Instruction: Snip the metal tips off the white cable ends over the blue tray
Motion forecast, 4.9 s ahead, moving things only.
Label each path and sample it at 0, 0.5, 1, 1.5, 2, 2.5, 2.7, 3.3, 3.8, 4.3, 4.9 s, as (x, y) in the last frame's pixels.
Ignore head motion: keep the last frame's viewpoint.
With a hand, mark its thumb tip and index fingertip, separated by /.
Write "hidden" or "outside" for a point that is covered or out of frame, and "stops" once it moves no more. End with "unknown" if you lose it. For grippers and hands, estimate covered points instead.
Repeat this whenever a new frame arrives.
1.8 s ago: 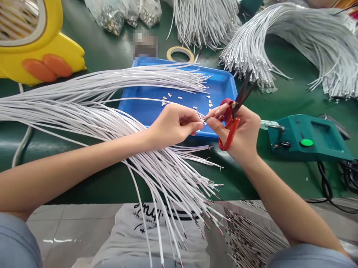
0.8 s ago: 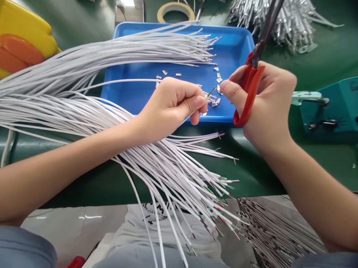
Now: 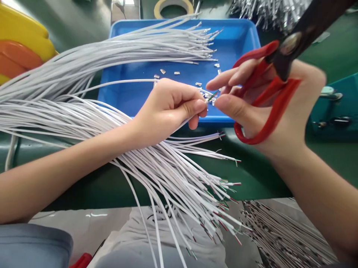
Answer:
red-handled scissors: (277, 71) (297, 70) (278, 78) outside outside (300, 56) (283, 72) (284, 80) (272, 77) (257, 85) (264, 80)
white cable: hidden hidden hidden (120, 51) hidden (177, 108) (181, 117) (183, 128) (178, 127) (180, 126) (183, 124)
left hand: (207, 103)/(200, 121) (211, 112)/(201, 130) (166, 66)/(166, 70) (128, 45)/(133, 62) unknown
right hand: (213, 100)/(226, 90) (241, 74)/(252, 74) (255, 71)/(238, 72) (341, 26)/(282, 61) (337, 21)/(306, 49) (241, 73)/(258, 69) (228, 85)/(246, 76) (218, 97)/(243, 89) (213, 97)/(235, 93) (209, 100)/(229, 95) (211, 98)/(234, 94)

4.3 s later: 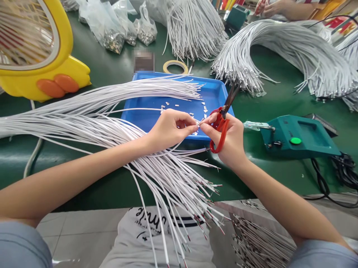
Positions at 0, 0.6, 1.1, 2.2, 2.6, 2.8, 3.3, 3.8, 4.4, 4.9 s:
red-handled scissors: (223, 121) (225, 119) (229, 116) (229, 117) (226, 114) (227, 115) (225, 116) (206, 124) (204, 126) (203, 126)
white cable: (182, 140) (184, 138) (183, 138) (187, 141) (187, 140) (184, 140) (185, 139) (179, 129) (179, 133) (179, 133)
left hand: (199, 128)/(199, 130) (199, 130)/(198, 130) (198, 128)/(195, 128) (200, 132)/(198, 140) (194, 132)/(196, 139) (198, 127)/(200, 130) (199, 130)/(197, 131) (190, 109)/(192, 113) (191, 116)/(192, 123) (191, 118)/(196, 123)
right hand: (200, 125)/(210, 124) (201, 124)/(212, 124) (207, 121)/(215, 122) (203, 123)/(214, 122) (204, 121)/(210, 123) (203, 121)/(212, 121) (202, 125)/(210, 126) (196, 127)/(204, 126) (195, 128)/(204, 129) (194, 130)/(203, 130)

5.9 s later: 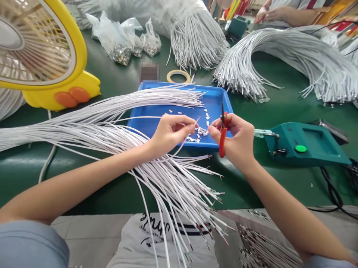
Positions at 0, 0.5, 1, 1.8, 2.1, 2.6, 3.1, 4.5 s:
red-handled scissors: (223, 130) (231, 138) (223, 144) (233, 135) (228, 134) (226, 136) (228, 132) (228, 130)
white cable: (182, 145) (198, 160) (192, 154) (192, 150) (192, 150) (189, 150) (190, 150) (185, 147)
left hand: (200, 129)/(199, 129) (203, 146)/(204, 148) (206, 152)/(195, 148) (210, 146)/(200, 141) (210, 143)/(200, 146) (210, 146)/(197, 143) (209, 144)/(199, 145) (203, 135)/(198, 136)
right hand: (210, 128)/(217, 128) (213, 143)/(224, 142) (204, 143)/(217, 143) (211, 135)/(221, 139) (208, 134)/(217, 136) (204, 136)/(217, 139) (202, 135)/(216, 137) (207, 133)/(215, 133)

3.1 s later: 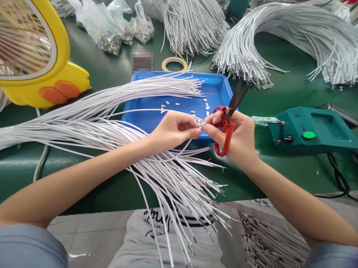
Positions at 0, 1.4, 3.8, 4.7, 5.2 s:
red-handled scissors: (228, 121) (228, 119) (239, 118) (254, 104) hidden
left hand: (208, 135)/(198, 137) (201, 127)/(196, 128) unknown
right hand: (200, 126)/(215, 128) (205, 124)/(214, 123) (227, 108)/(229, 111) (238, 97)/(240, 103) (242, 71)/(257, 77)

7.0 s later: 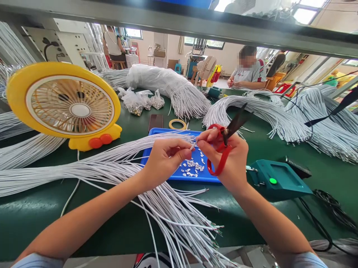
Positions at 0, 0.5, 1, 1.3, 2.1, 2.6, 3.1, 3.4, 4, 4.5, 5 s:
red-handled scissors: (224, 141) (234, 140) (222, 147) (214, 152) (215, 153) (205, 167) (202, 171) (202, 172) (202, 174) (204, 170) (217, 169)
white cable: (179, 162) (176, 164) (180, 159) (179, 160) (193, 173) (179, 174) (180, 178) (180, 179) (179, 181) (179, 174) (187, 180)
left hand: (196, 150)/(195, 153) (191, 143)/(192, 143) (192, 148)/(194, 145) (191, 151)/(192, 149) (204, 169)/(204, 168) (191, 160)/(190, 162) (192, 165)/(194, 165) (192, 166)/(195, 166) (193, 168)/(194, 169) (191, 163)/(190, 164) (199, 175)/(197, 175)
right hand: (197, 144)/(210, 143) (206, 138)/(215, 142) (199, 145)/(206, 147) (196, 149)/(205, 148) (202, 149)/(205, 152) (198, 170)/(203, 169) (196, 175)/(203, 174) (195, 175)/(202, 173) (195, 177)/(203, 176) (198, 173)/(206, 173) (202, 171)/(211, 171)

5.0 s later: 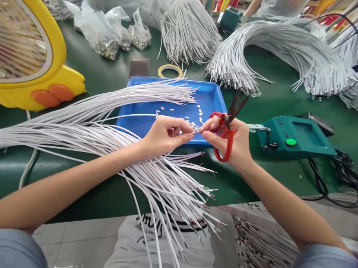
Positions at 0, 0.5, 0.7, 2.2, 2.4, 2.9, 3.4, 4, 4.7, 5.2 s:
red-handled scissors: (227, 128) (221, 132) (221, 132) (221, 130) (220, 132) (220, 117) (232, 111) (235, 116) (236, 116) (234, 113)
white cable: (179, 144) (183, 146) (182, 146) (180, 146) (180, 146) (179, 148) (189, 156) (206, 201) hidden hidden
left hand: (196, 137)/(193, 137) (197, 140)/(194, 140) (197, 139)/(195, 140) (197, 143)/(192, 141) (197, 143)/(193, 141) (195, 137)/(194, 143) (206, 154)/(203, 158) (227, 211)/(217, 219) (154, 105)/(149, 111) (170, 121)/(171, 119)
right hand: (202, 132)/(215, 131) (199, 134)/(211, 135) (198, 135)/(210, 136) (197, 136)/(209, 134) (198, 135)/(209, 135) (203, 121)/(212, 121) (213, 114)/(217, 117) (223, 114)/(221, 119) (220, 111)/(222, 117) (218, 112)/(222, 114)

